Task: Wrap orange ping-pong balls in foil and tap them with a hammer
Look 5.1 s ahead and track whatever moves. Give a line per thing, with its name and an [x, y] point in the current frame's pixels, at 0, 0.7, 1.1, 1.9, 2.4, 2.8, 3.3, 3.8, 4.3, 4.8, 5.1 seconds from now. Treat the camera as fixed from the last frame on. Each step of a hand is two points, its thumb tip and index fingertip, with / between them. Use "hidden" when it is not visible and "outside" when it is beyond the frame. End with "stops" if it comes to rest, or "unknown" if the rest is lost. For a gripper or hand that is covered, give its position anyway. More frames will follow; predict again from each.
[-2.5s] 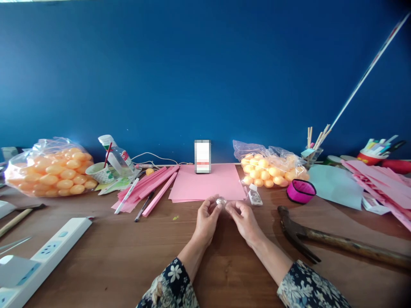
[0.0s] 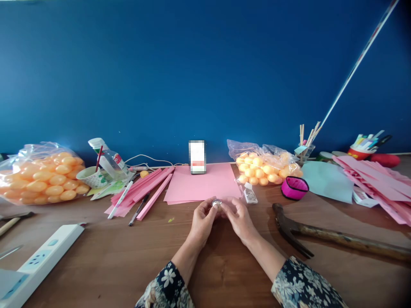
orange ball partly wrapped in foil: [216, 205] [218, 204] [219, 203] [220, 203] [220, 202] [218, 203] [216, 207] [217, 208] [222, 210] stops
claw hammer with wooden handle: [328, 235] [328, 235] [328, 235] [328, 235] [328, 235] [328, 235] [339, 239] [316, 259] [282, 264] [274, 264] [272, 263]
left hand: [218, 204]/[217, 196] [218, 204]/[217, 196] [217, 204]/[219, 199] [218, 204]/[218, 203] [218, 204]/[218, 198] [214, 204]/[214, 193] [213, 205]/[215, 198] [223, 213]/[218, 197] [227, 217]/[222, 200] [229, 218]/[225, 200] [229, 218]/[226, 201]
right hand: [222, 203]/[220, 201] [222, 205]/[220, 196] [223, 204]/[220, 197] [224, 202]/[220, 195] [227, 201]/[222, 195] [249, 220]/[245, 206] [310, 235]/[307, 223] [300, 256]/[297, 249] [255, 238]/[255, 244] [246, 239]/[244, 236] [246, 239]/[244, 237]

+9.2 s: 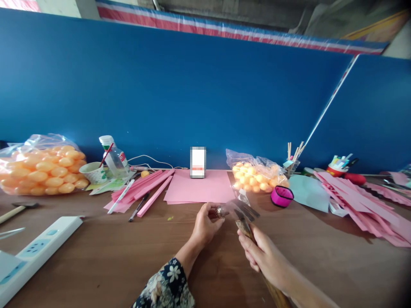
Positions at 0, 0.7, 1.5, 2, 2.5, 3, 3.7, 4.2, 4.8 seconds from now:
left hand: [225, 218]/[221, 206] [223, 211]/[220, 202] [221, 209]/[220, 203] stops
right hand: [241, 233]/[239, 236] [247, 229]/[244, 234] [244, 227]/[243, 235] [246, 226]/[243, 231] [246, 227]/[243, 231] [246, 227]/[243, 232] [243, 229]/[240, 234] stops

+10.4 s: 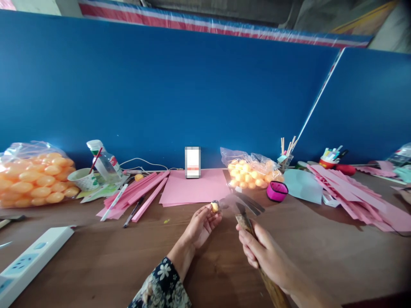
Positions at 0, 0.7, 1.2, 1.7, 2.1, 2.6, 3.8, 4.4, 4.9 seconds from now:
claw hammer with wooden handle: [259, 254] [258, 257] [256, 257] [301, 239] [309, 236] [304, 222] [297, 218] stops
right hand: [241, 227]/[237, 231] [239, 230]/[236, 235] [238, 231]/[235, 234] [269, 231]/[264, 225] [279, 232]/[273, 223] [281, 224]/[275, 218] [215, 208]/[213, 198] stops

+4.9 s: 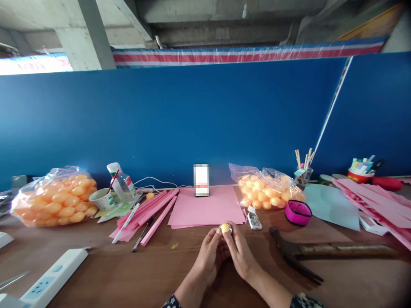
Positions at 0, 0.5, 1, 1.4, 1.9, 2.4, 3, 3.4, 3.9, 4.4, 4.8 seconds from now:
claw hammer with wooden handle: [328, 251] [328, 251] [328, 251] [328, 251] [328, 251] [328, 251] [328, 251] [328, 251] [328, 251] [347, 265] [371, 289]
left hand: [221, 230]/[224, 231] [222, 231]/[230, 231] [222, 231]/[231, 230] [221, 231]/[225, 229] [217, 229]/[218, 228] [219, 229]/[219, 227] [219, 229]/[219, 221] [221, 229]/[221, 222] stops
right hand: [227, 233]/[225, 224] [226, 236]/[224, 222] [226, 235]/[224, 226] [223, 237]/[226, 218] [227, 232]/[223, 221] [226, 233]/[222, 222] [232, 227]/[224, 217] [229, 226]/[224, 217] [275, 246]/[278, 221] [287, 268]/[281, 237] [285, 253]/[288, 230]

